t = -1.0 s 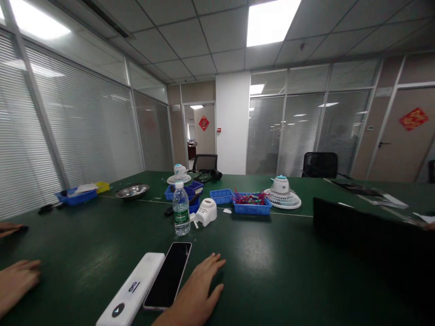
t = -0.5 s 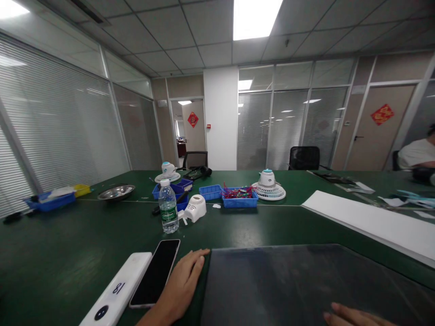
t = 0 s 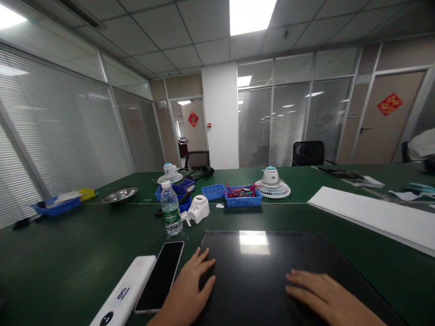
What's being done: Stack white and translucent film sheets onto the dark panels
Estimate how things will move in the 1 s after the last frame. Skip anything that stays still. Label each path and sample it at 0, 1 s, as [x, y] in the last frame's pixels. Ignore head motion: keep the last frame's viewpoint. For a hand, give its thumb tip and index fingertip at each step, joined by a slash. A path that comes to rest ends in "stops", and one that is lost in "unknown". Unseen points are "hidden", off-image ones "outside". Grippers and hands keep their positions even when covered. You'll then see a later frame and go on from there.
dark glossy panel: [279, 279] [267, 265]
left hand: [213, 277]/[216, 260] [221, 318]/[236, 290]

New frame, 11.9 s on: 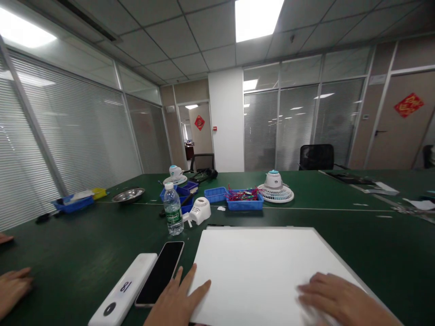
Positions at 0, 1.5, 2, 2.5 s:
white film sheet: [272, 272] [273, 266] [282, 276] [294, 283]
left hand: [193, 325]/[208, 282] [200, 268]/[191, 255] [213, 317]/[213, 277] outside/[219, 284]

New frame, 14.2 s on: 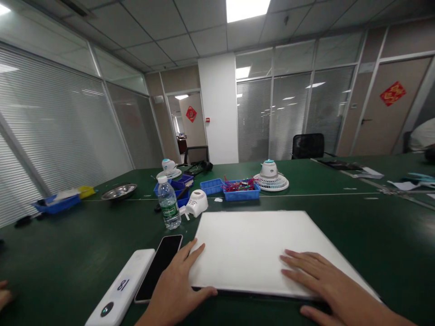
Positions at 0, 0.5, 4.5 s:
white film sheet: [262, 248] [261, 246] outside
translucent film sheet: [262, 246] [262, 243] [411, 204]
left hand: [211, 291]/[202, 245] [214, 292]/[207, 251] [251, 312]/[251, 274]
right hand: [312, 310]/[286, 272] [341, 303]/[312, 251] outside/[296, 324]

